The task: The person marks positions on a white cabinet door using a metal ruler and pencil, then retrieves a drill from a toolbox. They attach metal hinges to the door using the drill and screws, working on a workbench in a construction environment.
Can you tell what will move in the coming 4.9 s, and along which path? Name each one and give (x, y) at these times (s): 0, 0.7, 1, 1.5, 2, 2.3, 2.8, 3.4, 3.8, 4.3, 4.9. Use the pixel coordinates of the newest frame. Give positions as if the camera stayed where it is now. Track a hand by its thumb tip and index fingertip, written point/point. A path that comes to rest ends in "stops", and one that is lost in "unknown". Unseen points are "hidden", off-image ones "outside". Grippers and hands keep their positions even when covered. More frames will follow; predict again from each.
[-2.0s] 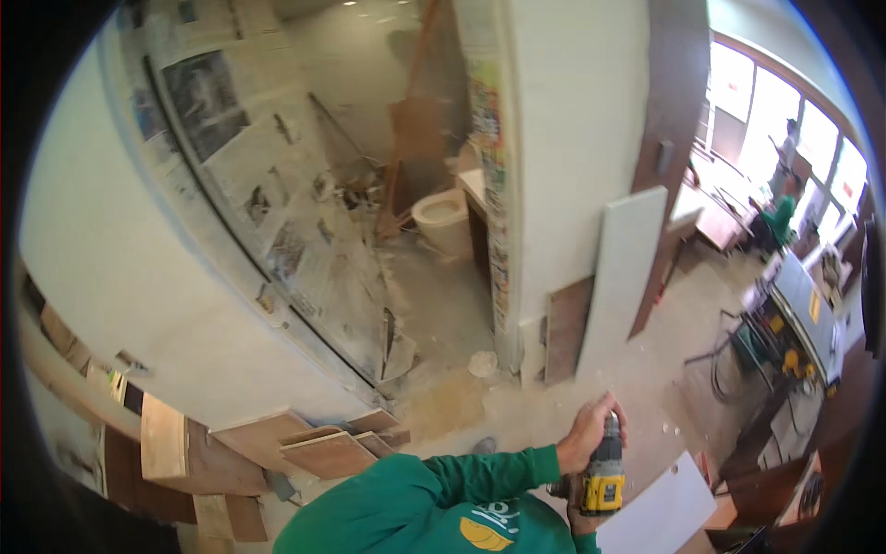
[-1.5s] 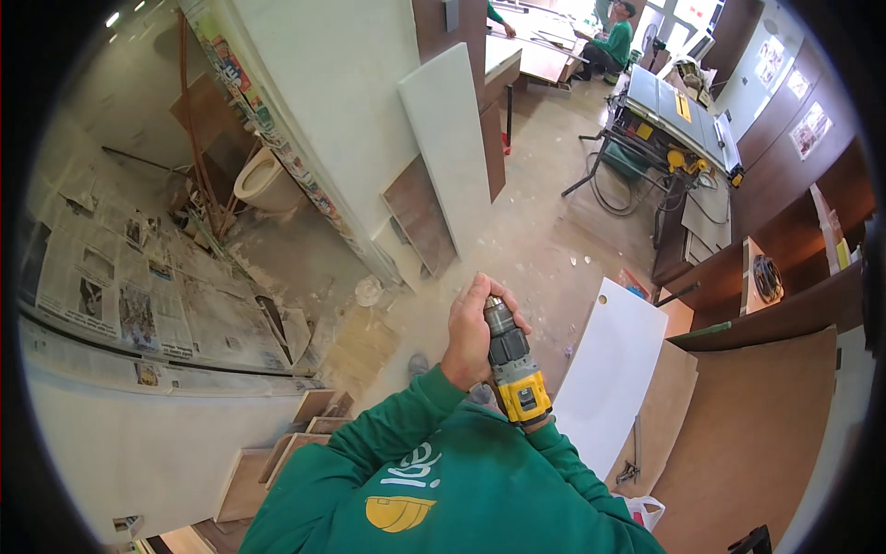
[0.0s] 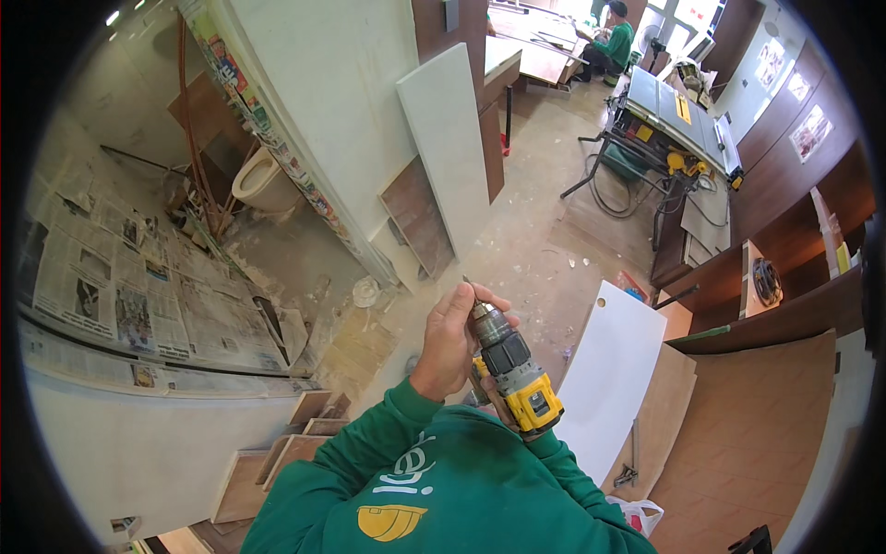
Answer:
yellow and black cordless drill: (519, 381) (519, 378) (518, 377) (506, 376) (496, 361) (446, 387) (428, 401) (494, 478) outside outside (481, 543)
left hand: (463, 284)/(491, 298) (475, 282)/(501, 295) (471, 280)/(478, 303) (495, 287)/(487, 314) (523, 277)/(527, 293) (408, 352)/(449, 350) (385, 359)/(416, 356) (501, 415)/(507, 407) (562, 464)/(574, 461) (555, 474)/(559, 477) (555, 479)/(559, 479)
right hand: (481, 384)/(489, 367) (482, 385)/(486, 371) (468, 397)/(486, 356) (467, 387)/(485, 357) (473, 371)/(490, 357) (454, 404)/(475, 377) (433, 418)/(442, 371) (458, 458)/(502, 440) (481, 536)/(513, 539) outside (446, 524)/(455, 530)

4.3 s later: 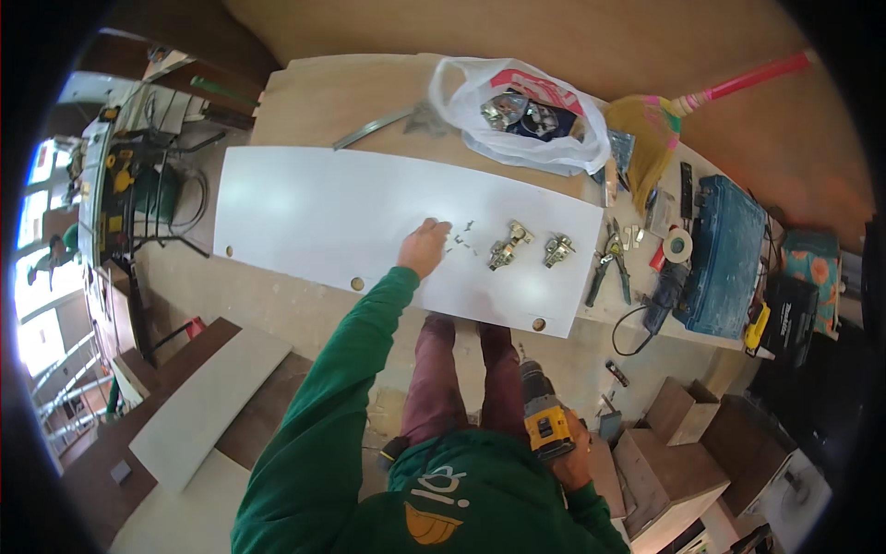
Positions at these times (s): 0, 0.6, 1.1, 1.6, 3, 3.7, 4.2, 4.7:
yellow and black cordless drill: (543, 415) (510, 411) (576, 408) (579, 415) (597, 284) (534, 215) (530, 225) (530, 225)
metal cabinet hinge: (508, 245) (508, 245) (508, 245) (508, 245) (490, 279) (535, 327) (534, 321) (537, 315)
left hand: (443, 238)/(448, 228) (451, 235)/(450, 227) (497, 316)/(497, 312) (539, 350)/(541, 349) (498, 289)/(486, 288) (530, 341)/(528, 340) (533, 331)/(529, 332) (543, 315)/(532, 327)
right hand: (544, 428)/(549, 402) (493, 436)/(515, 406) (558, 430)/(573, 394) (565, 434)/(580, 399) (563, 296)/(564, 287) (509, 234)/(514, 216) (649, 323)/(648, 301) (767, 375)/(760, 365)

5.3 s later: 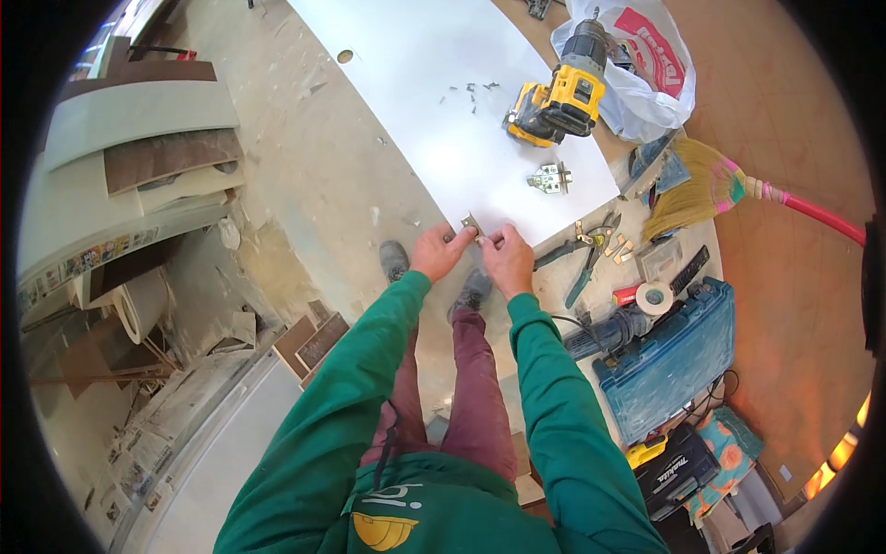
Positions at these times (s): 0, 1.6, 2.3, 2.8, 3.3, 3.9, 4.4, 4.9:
yellow pencil: hidden hidden (528, 263) (509, 256) (503, 255) (497, 252) (491, 228) (482, 232)
right hand: (482, 239)/(493, 242) (694, 532)/(711, 499) (514, 252)/(518, 248) (496, 252)/(499, 243) (492, 252)/(494, 243) (488, 250)/(490, 242) (477, 227)/(480, 221) (474, 232)/(474, 222)

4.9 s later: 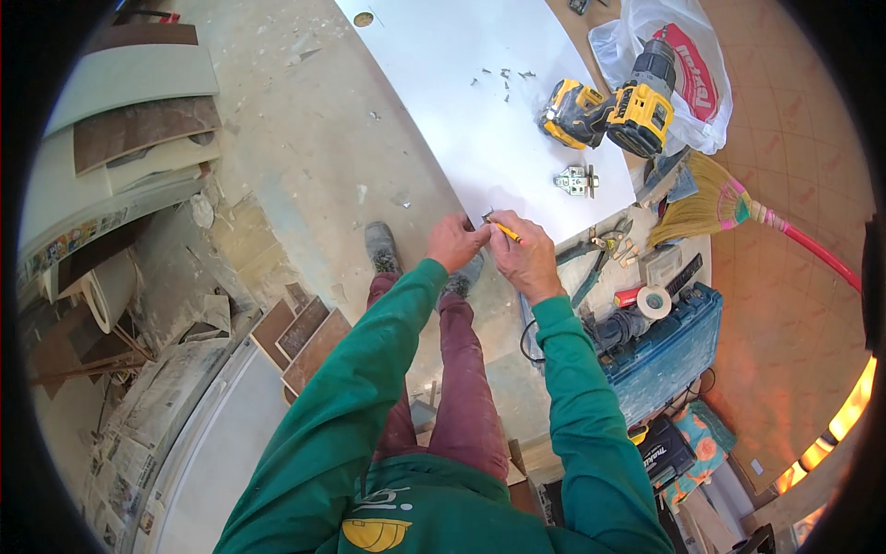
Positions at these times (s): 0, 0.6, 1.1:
yellow pencil: (504, 230) (544, 250) (559, 220)
left hand: (489, 228)/(470, 233) (494, 228)/(476, 233) (485, 224)/(456, 209)
right hand: (495, 229)/(496, 219) (535, 239)/(538, 220) (568, 224)/(570, 211)

